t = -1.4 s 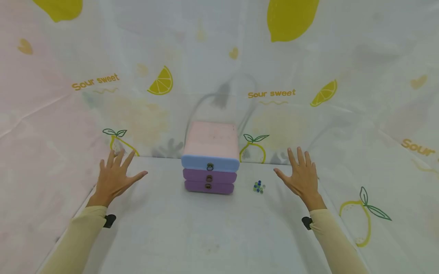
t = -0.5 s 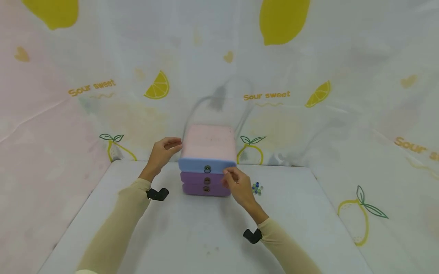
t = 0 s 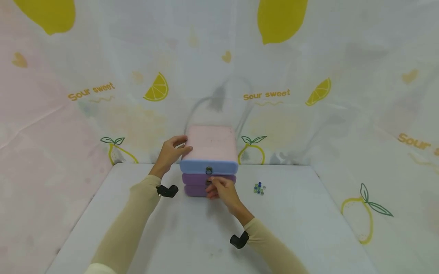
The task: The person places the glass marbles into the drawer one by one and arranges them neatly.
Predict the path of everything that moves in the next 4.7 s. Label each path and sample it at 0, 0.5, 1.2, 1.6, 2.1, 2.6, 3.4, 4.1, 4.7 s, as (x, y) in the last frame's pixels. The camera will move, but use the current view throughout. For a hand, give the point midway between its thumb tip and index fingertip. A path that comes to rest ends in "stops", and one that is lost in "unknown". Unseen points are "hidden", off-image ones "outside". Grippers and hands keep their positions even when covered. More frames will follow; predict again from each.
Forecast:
blue plastic drawer: (209, 166) (209, 166) (207, 167) (208, 168) (208, 168) (208, 172) (208, 176) (207, 182) (207, 184)
right hand: (205, 180) (202, 177) (199, 176) (199, 176) (202, 179) (201, 184) (201, 192) (199, 206) (198, 211)

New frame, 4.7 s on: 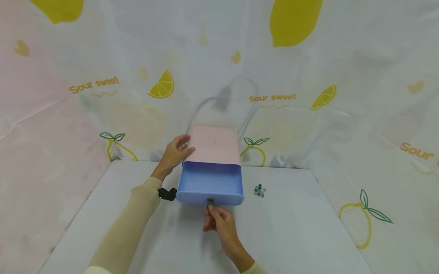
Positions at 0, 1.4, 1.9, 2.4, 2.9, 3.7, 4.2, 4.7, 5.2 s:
clear glass marble: (265, 190) (265, 190) (265, 190) (265, 189) (265, 188) (259, 169) (245, 165) (228, 173) (218, 179)
right hand: (202, 212) (263, 183) (262, 188) (261, 188) (261, 188) (254, 169) (240, 164) (223, 174) (213, 182)

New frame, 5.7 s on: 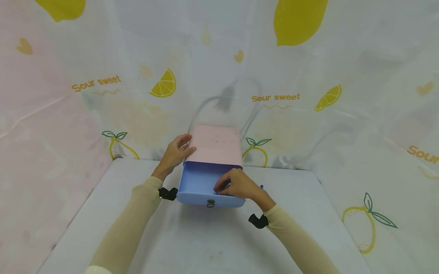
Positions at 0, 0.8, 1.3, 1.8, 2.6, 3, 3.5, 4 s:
right hand: (213, 193) (213, 192) (222, 179) (249, 168) (260, 183) (260, 185) stops

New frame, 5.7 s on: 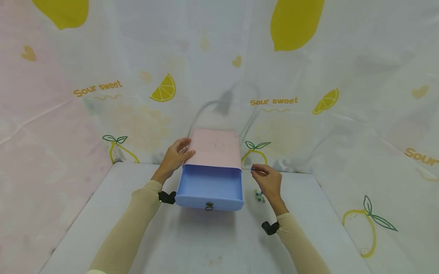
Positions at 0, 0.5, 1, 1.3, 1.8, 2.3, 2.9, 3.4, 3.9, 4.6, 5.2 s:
blue glass marble: (252, 169) (245, 167) (231, 170) (225, 175) (217, 183) (213, 194) hidden hidden hidden hidden hidden
right hand: (249, 169) (243, 165) (229, 170) (222, 176) (215, 184) (211, 195) (210, 199) (210, 197) (217, 178) (242, 166) (259, 174)

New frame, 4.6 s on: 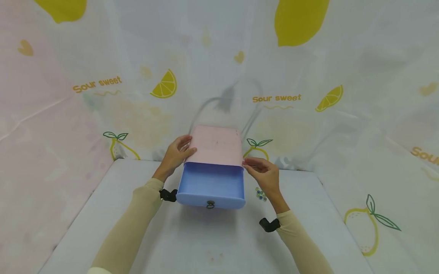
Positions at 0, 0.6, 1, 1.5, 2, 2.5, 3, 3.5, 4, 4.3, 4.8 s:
blue glass marble: (264, 190) (264, 190) (264, 190) (264, 190) (265, 190) (265, 191) (265, 191) (266, 188) (263, 179) (258, 174) (250, 170)
right hand: (243, 164) (260, 173) (262, 181) (261, 185) (260, 187) (262, 190) (262, 190) (262, 186) (258, 177) (255, 173) (245, 168)

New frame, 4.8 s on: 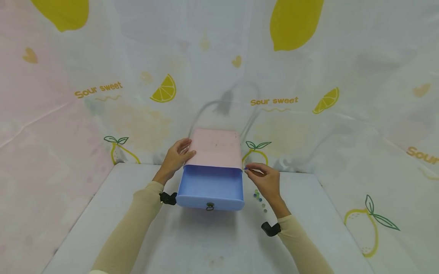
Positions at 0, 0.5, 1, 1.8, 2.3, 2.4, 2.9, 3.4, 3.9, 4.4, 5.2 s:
blue glass marble: (246, 170) (238, 171) (228, 179) (220, 195) hidden hidden hidden hidden hidden hidden hidden
right hand: (244, 170) (235, 173) (225, 181) (217, 197) (216, 202) (216, 202) (215, 201) (217, 194) (237, 180) (255, 178) (258, 192)

